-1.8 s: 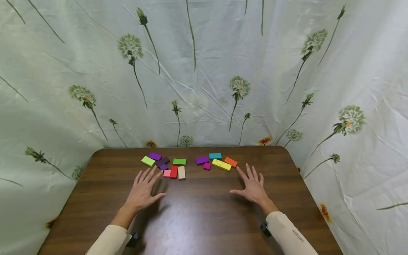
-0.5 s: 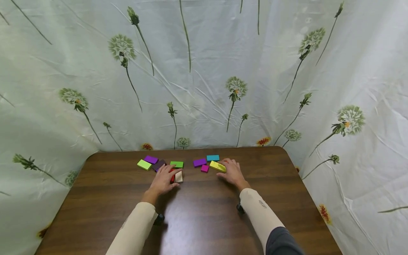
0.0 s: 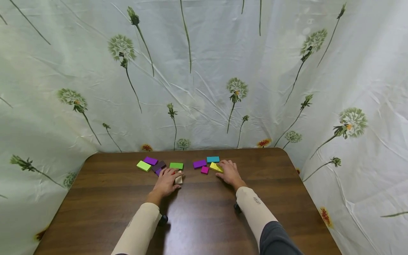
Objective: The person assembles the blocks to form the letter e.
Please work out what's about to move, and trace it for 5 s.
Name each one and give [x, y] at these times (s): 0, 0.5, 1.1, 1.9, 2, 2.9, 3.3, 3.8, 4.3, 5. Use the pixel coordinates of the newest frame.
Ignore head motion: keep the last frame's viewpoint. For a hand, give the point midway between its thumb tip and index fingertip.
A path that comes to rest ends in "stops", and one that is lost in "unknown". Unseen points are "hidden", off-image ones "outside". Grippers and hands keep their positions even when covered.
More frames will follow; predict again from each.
long yellow block: [217, 168] [217, 168] [217, 167] [217, 167] [217, 167] [209, 182] [202, 195] [200, 200] stops
right hand: [214, 170] [215, 169] [216, 169] [216, 169] [215, 169] [207, 184] [200, 197] [197, 202] stops

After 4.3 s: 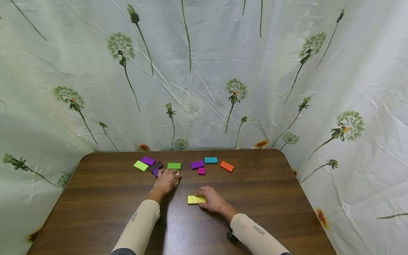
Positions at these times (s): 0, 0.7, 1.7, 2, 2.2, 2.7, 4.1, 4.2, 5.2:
beige wooden block: [177, 178] [176, 179] [175, 182] [174, 185] [173, 187] [174, 193] [179, 200] stops
left hand: [176, 181] [176, 182] [173, 185] [174, 188] [173, 191] [175, 198] [178, 202] stops

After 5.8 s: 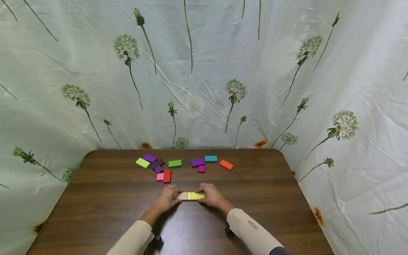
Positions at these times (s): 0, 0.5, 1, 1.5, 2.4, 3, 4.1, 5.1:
orange block: [226, 164] [226, 164] [226, 164] [226, 164] [226, 164] [225, 165] [223, 168] [216, 177]
right hand: [194, 199] [194, 199] [194, 198] [194, 199] [207, 180] [220, 168] [222, 171] [215, 179]

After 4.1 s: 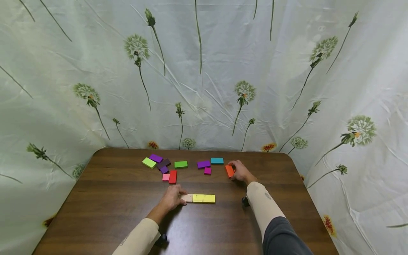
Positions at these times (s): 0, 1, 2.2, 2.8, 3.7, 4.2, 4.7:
orange block: [229, 171] [223, 180] [215, 188] stops
right hand: [229, 173] [222, 181] [213, 190] stops

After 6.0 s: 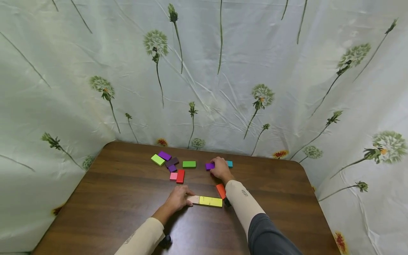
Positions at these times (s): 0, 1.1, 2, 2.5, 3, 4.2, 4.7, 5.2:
purple block: [211, 166] [210, 172] [212, 177] stops
right hand: [209, 167] [208, 174] [209, 179] stops

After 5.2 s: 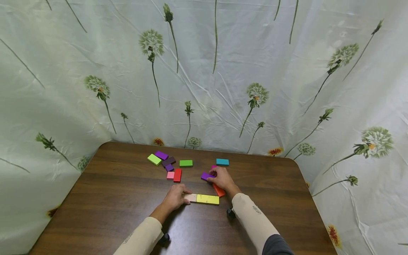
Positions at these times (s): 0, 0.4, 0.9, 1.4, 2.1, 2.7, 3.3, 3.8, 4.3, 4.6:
teal block: [222, 162] [222, 163] [222, 162] [221, 161] [195, 169] [193, 175] stops
right hand: [207, 177] [217, 166] [223, 164] [221, 162] [195, 170] [192, 176] [193, 177] [193, 176] [194, 175] [199, 173]

